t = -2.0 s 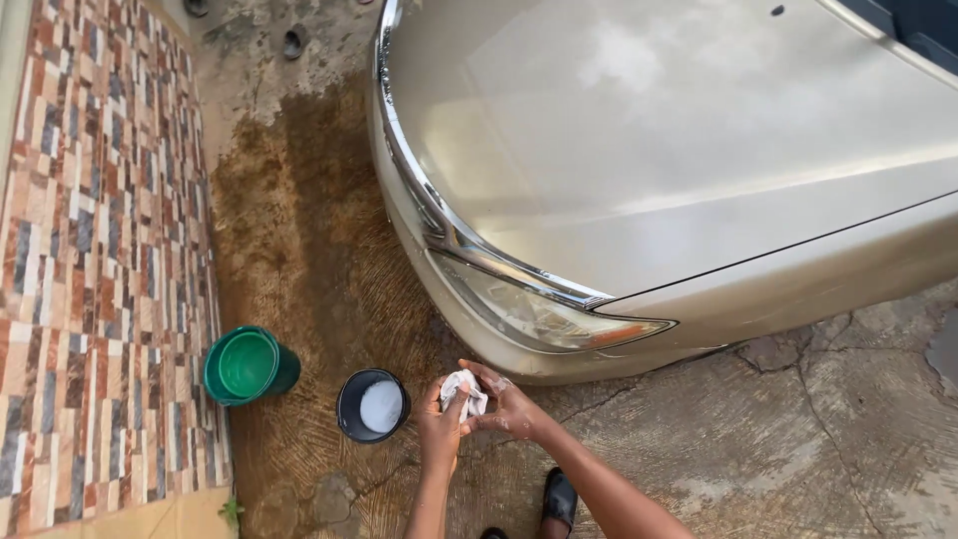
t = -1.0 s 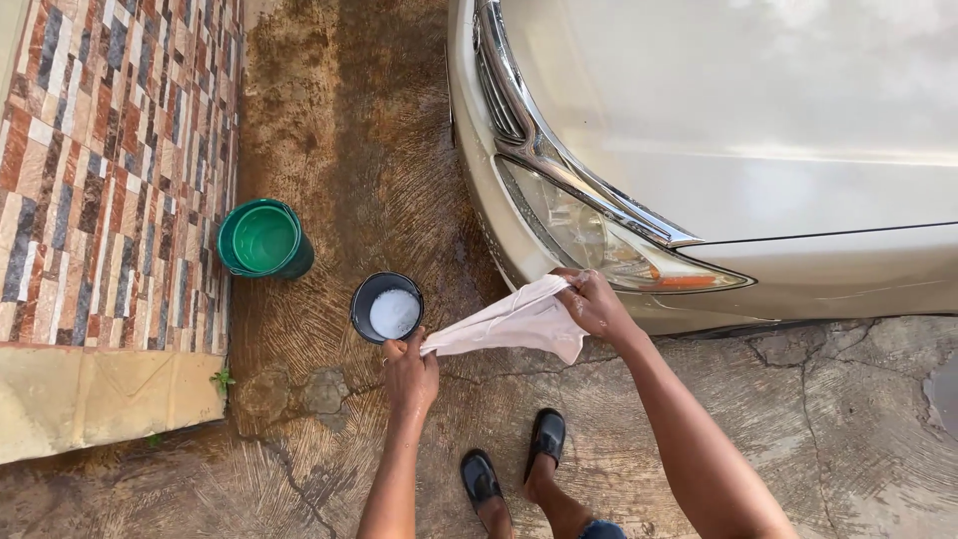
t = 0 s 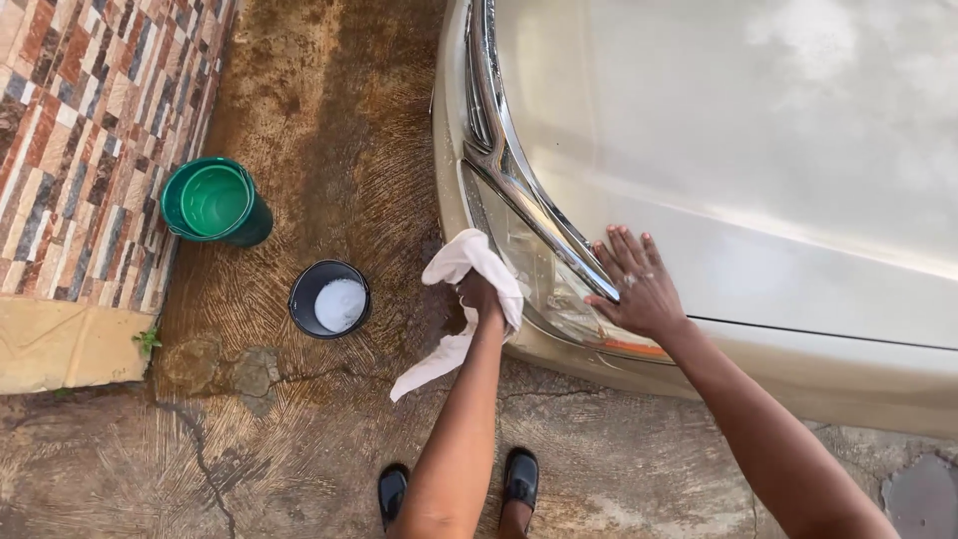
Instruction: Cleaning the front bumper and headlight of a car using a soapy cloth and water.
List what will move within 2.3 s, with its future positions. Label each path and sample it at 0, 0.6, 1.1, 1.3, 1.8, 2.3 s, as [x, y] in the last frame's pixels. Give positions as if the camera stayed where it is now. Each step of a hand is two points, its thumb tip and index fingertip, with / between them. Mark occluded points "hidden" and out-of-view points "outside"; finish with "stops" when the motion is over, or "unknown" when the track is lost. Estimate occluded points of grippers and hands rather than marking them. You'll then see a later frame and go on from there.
pale pink cloth: [476, 277] [515, 244] [558, 196] [523, 208] [505, 256] [481, 197]
left hand: [500, 252]/[500, 256] [553, 226]/[541, 233] [581, 180]/[589, 173] [536, 196]/[534, 182] [532, 270]/[504, 247] [500, 210]/[490, 187]
right hand: [584, 292]/[598, 236] [598, 291]/[597, 249] [605, 292]/[608, 253] [607, 293]/[611, 253] [601, 294]/[607, 249] [589, 291]/[604, 239]

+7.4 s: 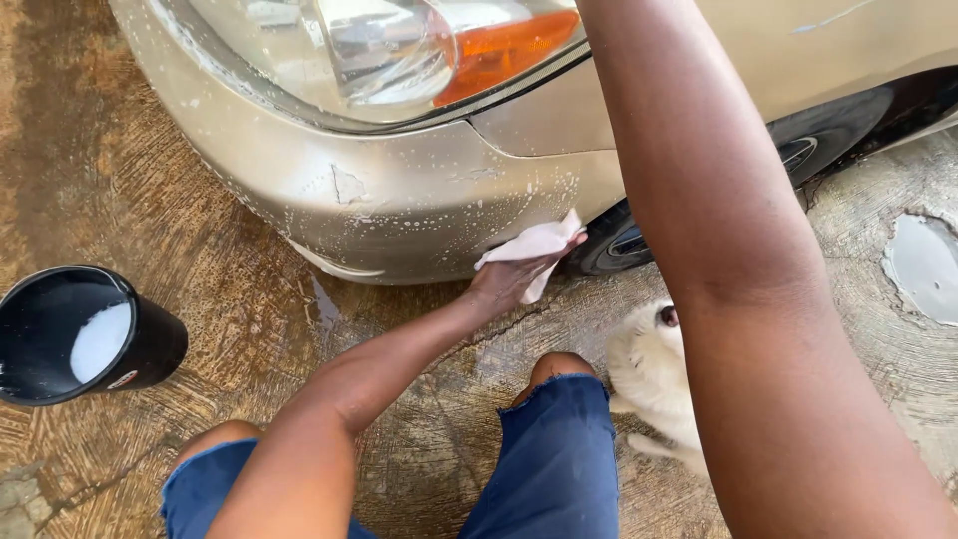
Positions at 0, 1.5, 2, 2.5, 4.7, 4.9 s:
pale pink cloth: [536, 246] [342, 264] [339, 267] [389, 278] [10, 145] [44, 184]
left hand: [529, 265]/[579, 242] [356, 276]/[284, 255] [336, 257]/[345, 253] [390, 266]/[395, 251] outside [2, 150]/[33, 159]

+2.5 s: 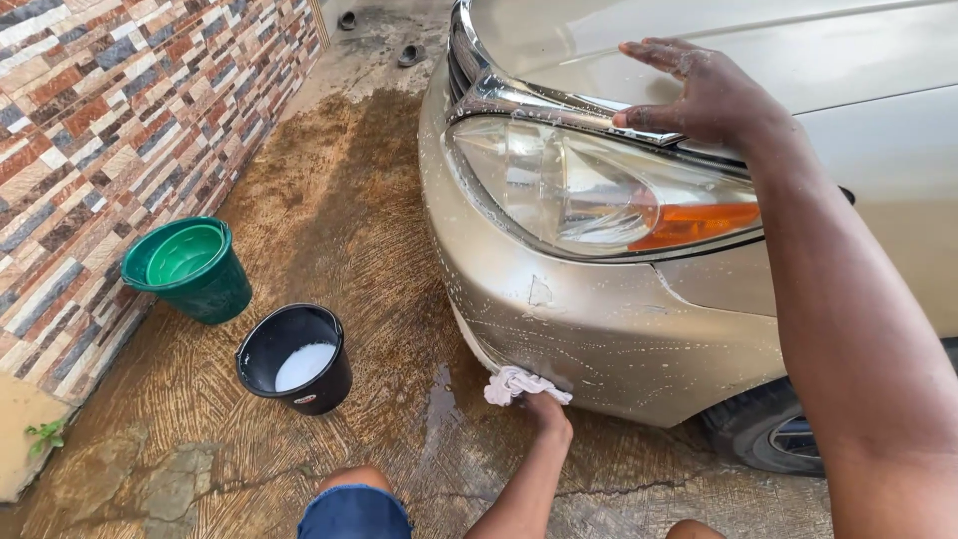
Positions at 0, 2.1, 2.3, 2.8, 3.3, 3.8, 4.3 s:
pale pink cloth: [521, 386] [332, 229] [331, 254] [323, 272] [334, 285] [417, 357] [401, 357]
black bucket: [295, 358] [295, 358] [295, 358] [347, 266] [362, 279] [403, 345] [391, 354]
left hand: [526, 376]/[531, 365] [318, 202]/[333, 207] [322, 230]/[333, 238] [313, 260]/[329, 253] [325, 268]/[344, 269] [415, 340]/[413, 338] [423, 376]/[424, 369]
right hand: [617, 130]/[623, 48] [524, 161]/[526, 116] [413, 251]/[413, 214] [361, 300]/[369, 278] [389, 291]/[393, 295] [440, 355]/[441, 355] [422, 365]/[428, 355]

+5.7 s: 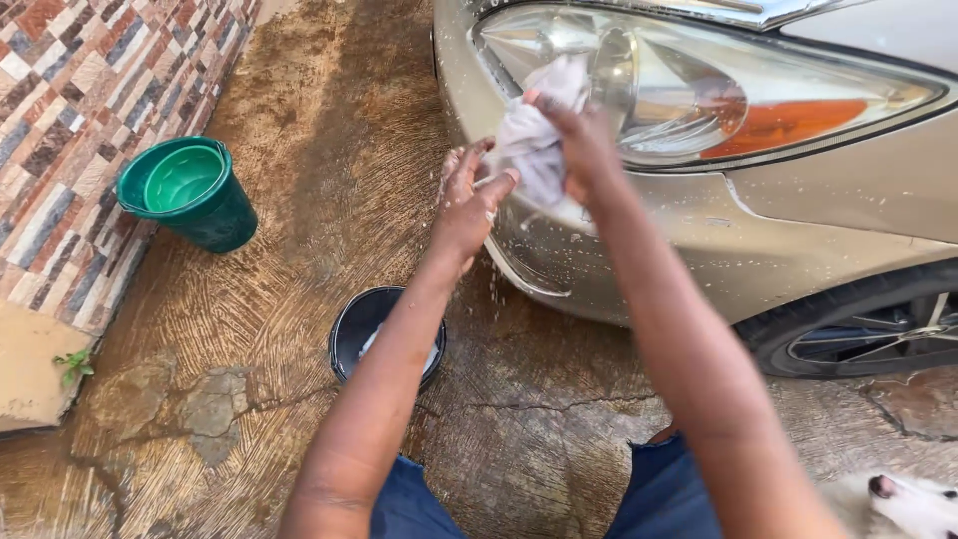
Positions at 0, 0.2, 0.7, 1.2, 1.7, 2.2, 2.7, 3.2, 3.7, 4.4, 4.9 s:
pale pink cloth: [536, 132] [599, 89] [553, 65] [518, 46] [490, 30] [492, 151] [474, 168] [503, 261] [520, 280] [617, 300] [635, 247]
left hand: [512, 171]/[490, 140] [523, 196]/[512, 171] [548, 214]/[491, 169] [532, 195]/[482, 161] [540, 198]/[490, 163] [536, 212]/[494, 198] [469, 242]/[471, 221] [469, 220]/[470, 217] [476, 220]/[464, 218] [493, 237]/[472, 223] [502, 243]/[481, 237]
right hand: [539, 96]/[542, 99] [562, 76]/[598, 20] [538, 36]/[517, 6] outside [462, 64]/[468, 24] [479, 183]/[470, 155] [467, 207]/[466, 172] [487, 283]/[479, 264] [514, 312]/[495, 294] [640, 334]/[596, 304] [603, 279]/[618, 224]

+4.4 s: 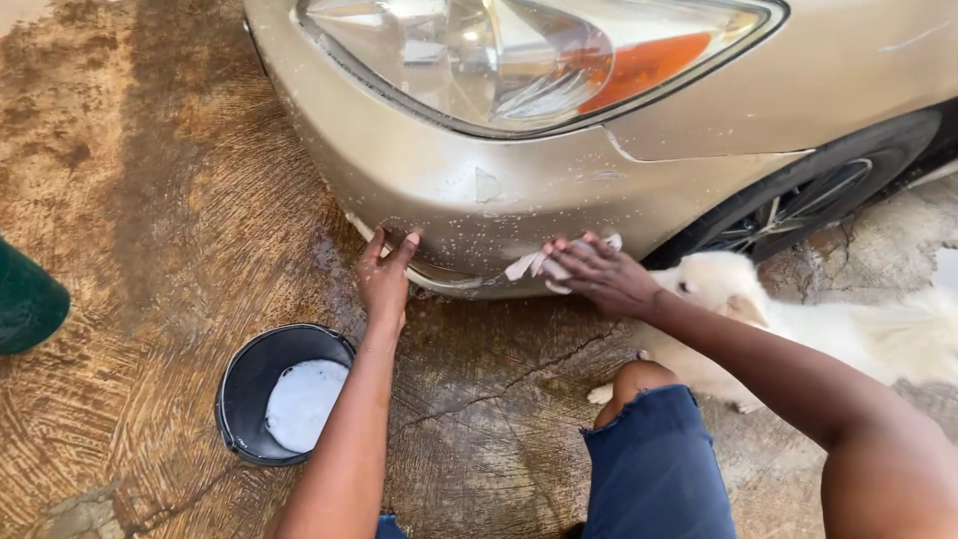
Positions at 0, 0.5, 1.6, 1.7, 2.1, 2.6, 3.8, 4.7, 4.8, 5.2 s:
pale pink cloth: [554, 262] [565, 215] [708, 106] [716, 99] [627, 185] [571, 238] [593, 248] [536, 187] [566, 176] [730, 64]
left hand: [415, 239]/[384, 227] [427, 242]/[397, 238] [424, 229]/[348, 199] [424, 227]/[347, 199] [431, 226]/[349, 198] [430, 227]/[347, 200] [418, 241]/[337, 205] [432, 231]/[353, 199] [434, 234]/[354, 200] [427, 228]/[356, 205]
right hand: [582, 287]/[537, 274] [543, 254]/[545, 197] [676, 127]/[730, 71] [691, 106]/[753, 57] [631, 174]/[670, 161] [594, 230]/[583, 228] [615, 240]/[605, 222] [500, 198]/[511, 156] [529, 205]/[535, 175] [691, 81]/[724, 41]

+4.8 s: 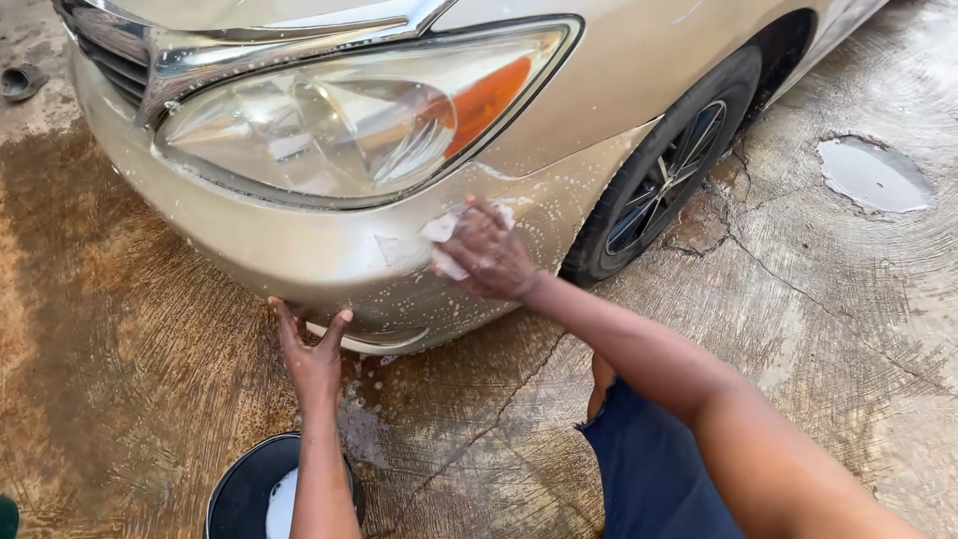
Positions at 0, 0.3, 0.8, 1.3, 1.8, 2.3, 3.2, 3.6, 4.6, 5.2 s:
pale pink cloth: [461, 237] [582, 109] [544, 144] [509, 176] [637, 77] [512, 45] [263, 115] [256, 142] [435, 266] [333, 273]
left hand: [352, 315]/[269, 298] [346, 310]/[275, 301] [348, 315]/[274, 313] [340, 310]/[261, 305] [344, 310]/[266, 301] [332, 309]/[254, 300] [339, 313]/[263, 294] [331, 311]/[257, 295] [307, 320]/[290, 290] [275, 337]/[272, 314]
right hand: [434, 270]/[429, 243] [553, 129]/[570, 91] unknown

